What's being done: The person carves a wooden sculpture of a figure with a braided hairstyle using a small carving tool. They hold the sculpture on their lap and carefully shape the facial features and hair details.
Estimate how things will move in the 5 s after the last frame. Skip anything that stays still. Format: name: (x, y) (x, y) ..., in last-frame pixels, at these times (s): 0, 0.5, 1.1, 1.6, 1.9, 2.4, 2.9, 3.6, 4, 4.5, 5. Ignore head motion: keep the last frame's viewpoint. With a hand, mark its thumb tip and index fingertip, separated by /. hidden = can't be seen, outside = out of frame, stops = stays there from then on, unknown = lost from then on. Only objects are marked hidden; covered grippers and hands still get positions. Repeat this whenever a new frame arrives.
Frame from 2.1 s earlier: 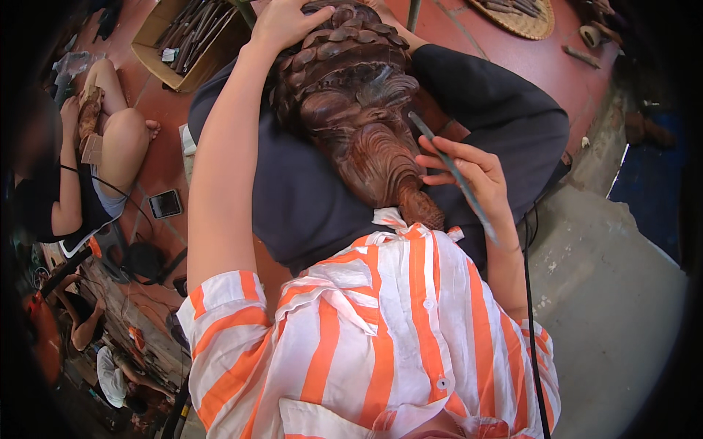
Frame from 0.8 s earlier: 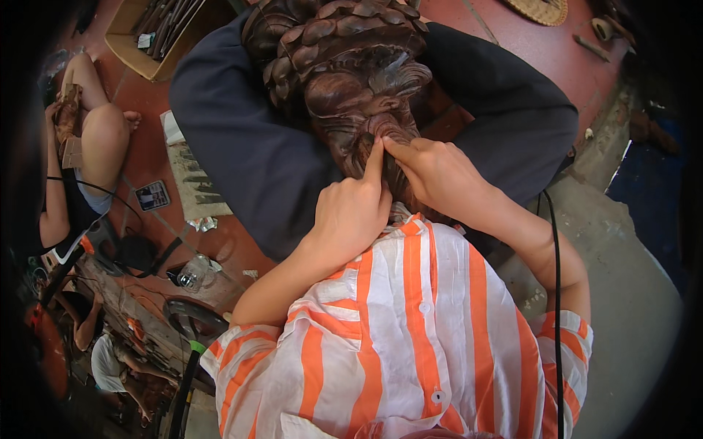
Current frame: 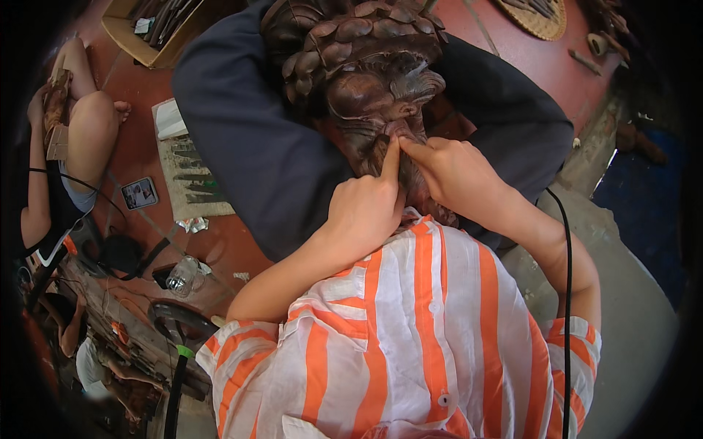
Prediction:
right hand: (425, 161)/(410, 141) (425, 163)/(410, 147) (426, 164)/(407, 143) (428, 162)/(410, 140) (428, 165)/(411, 146) (426, 166)/(410, 150) (425, 155)/(410, 142) (424, 157)/(412, 140) (422, 169)/(409, 149) (421, 162)/(400, 139) (422, 176)/(408, 148)

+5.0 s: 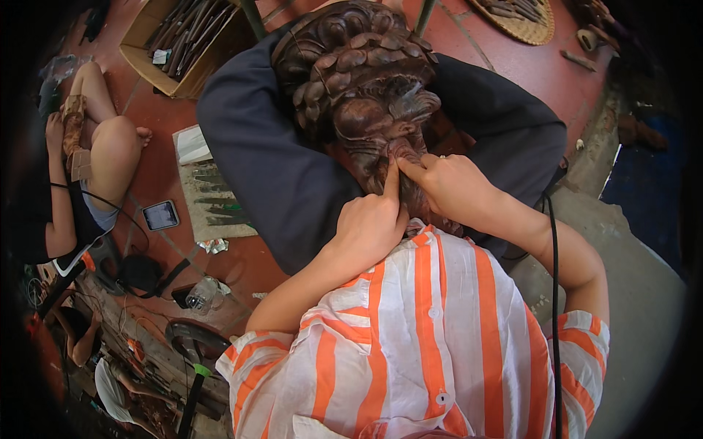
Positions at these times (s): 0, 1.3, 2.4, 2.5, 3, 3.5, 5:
right hand: (427, 190)/(412, 165) (427, 180)/(402, 161) (427, 176)/(404, 158) (427, 182)/(405, 165) (424, 173)/(403, 156) (427, 176)/(404, 156) (427, 170)/(411, 156)

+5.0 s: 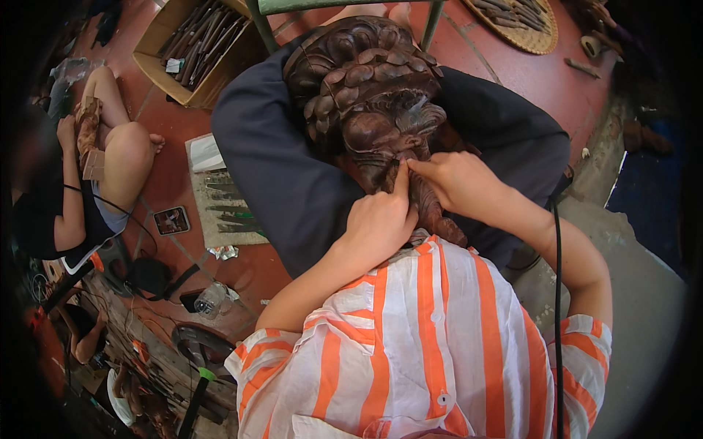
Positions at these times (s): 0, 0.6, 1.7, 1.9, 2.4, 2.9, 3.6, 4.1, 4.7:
flat metal carving tool: hidden hidden (414, 182) (414, 186) (425, 196) (572, 156) (475, 175) (465, 170) (458, 158)
left hand: (410, 213)/(396, 164) (413, 214)/(399, 167) (414, 215)/(398, 167) (415, 222)/(396, 173) (422, 240)/(413, 197) (396, 211)/(386, 168) (334, 272)/(348, 251) (340, 271)/(346, 248) unknown
right hand: (433, 181)/(417, 168) (432, 176)/(416, 165) (430, 185)/(415, 171) (429, 189)/(414, 178) (450, 202)/(433, 187) (587, 174)/(582, 143) (427, 168)/(425, 172) (416, 165)/(416, 166) (417, 153)/(412, 160)

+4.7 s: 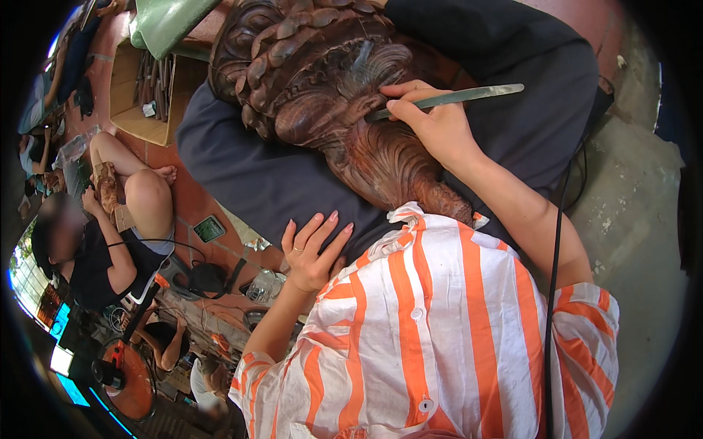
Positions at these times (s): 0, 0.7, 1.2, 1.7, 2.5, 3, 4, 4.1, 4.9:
flat metal carving tool: (445, 101) (436, 111) (436, 108) (500, 158) (403, 193) (394, 177) (399, 184) stops
right hand: (386, 112)/(388, 118) (381, 118)/(385, 128) (383, 113)/(386, 120) (432, 142)/(430, 132) (385, 158)/(393, 172) (373, 140)/(375, 139) (367, 145)/(371, 140) stops

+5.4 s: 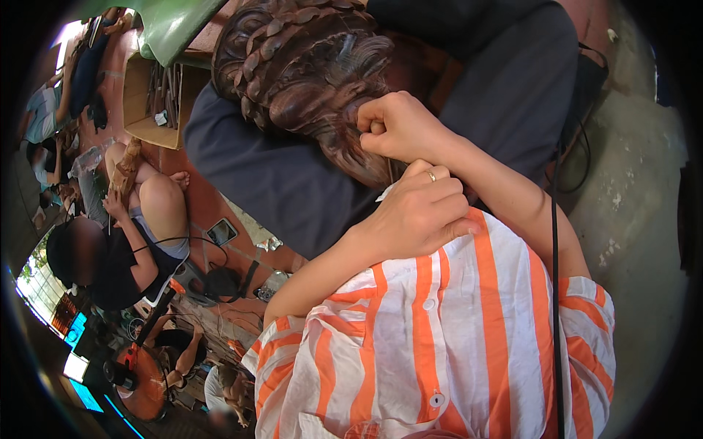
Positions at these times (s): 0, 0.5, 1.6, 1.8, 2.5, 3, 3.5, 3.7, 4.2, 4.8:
flat metal carving tool: (391, 169) (406, 174) (395, 141) (397, 145) (376, 146) (378, 144) (383, 140) (382, 130) (403, 149) (403, 134)
left hand: (475, 233)/(450, 218) (480, 267)/(458, 244) (485, 201)/(473, 192) (493, 202)/(478, 191) (478, 198)/(460, 188) (477, 190)/(462, 182) (486, 174)/(464, 167) (486, 171)/(463, 165) (503, 202)/(494, 183) (507, 168)/(479, 160)
right hand: (368, 138)/(368, 132) (382, 148)/(379, 142) (372, 137)/(371, 121) (373, 141)/(367, 118) (358, 142)/(357, 125) (367, 142)/(362, 127) (372, 142)/(363, 124) (377, 142)/(368, 121) (382, 158)/(372, 129) (379, 139)/(375, 117)

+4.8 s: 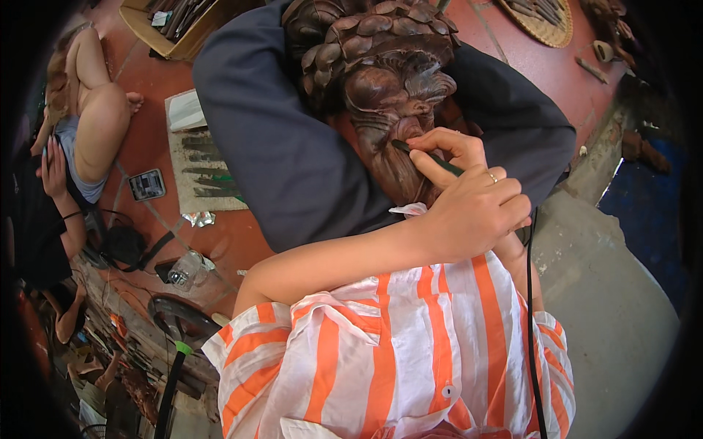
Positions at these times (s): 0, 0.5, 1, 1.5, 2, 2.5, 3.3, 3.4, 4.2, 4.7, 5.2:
flat metal carving tool: (447, 167) (454, 199) (457, 215) (444, 186) (456, 226) (455, 198) (460, 230) (460, 229) (451, 227) (436, 181) (440, 189)
left hand: (518, 223)/(508, 212) (524, 261)/(519, 248) (519, 288)/(514, 285) (512, 263)/(512, 253) (530, 314)/(518, 307) (517, 276)/(511, 269) (518, 291)/(513, 280) (518, 293)/(513, 281) (500, 282)/(529, 267) (511, 250)/(495, 232) (501, 228)/(511, 207)
right hand: (410, 158)/(420, 139) (431, 193)/(431, 175) (430, 200)/(433, 187) (416, 177)/(422, 157) (434, 211)/(444, 204) (425, 198)/(437, 173) (430, 214)/(440, 203) (430, 215)/(441, 205) (425, 218)/(434, 204) (418, 208)/(421, 191) (440, 199)/(422, 176)

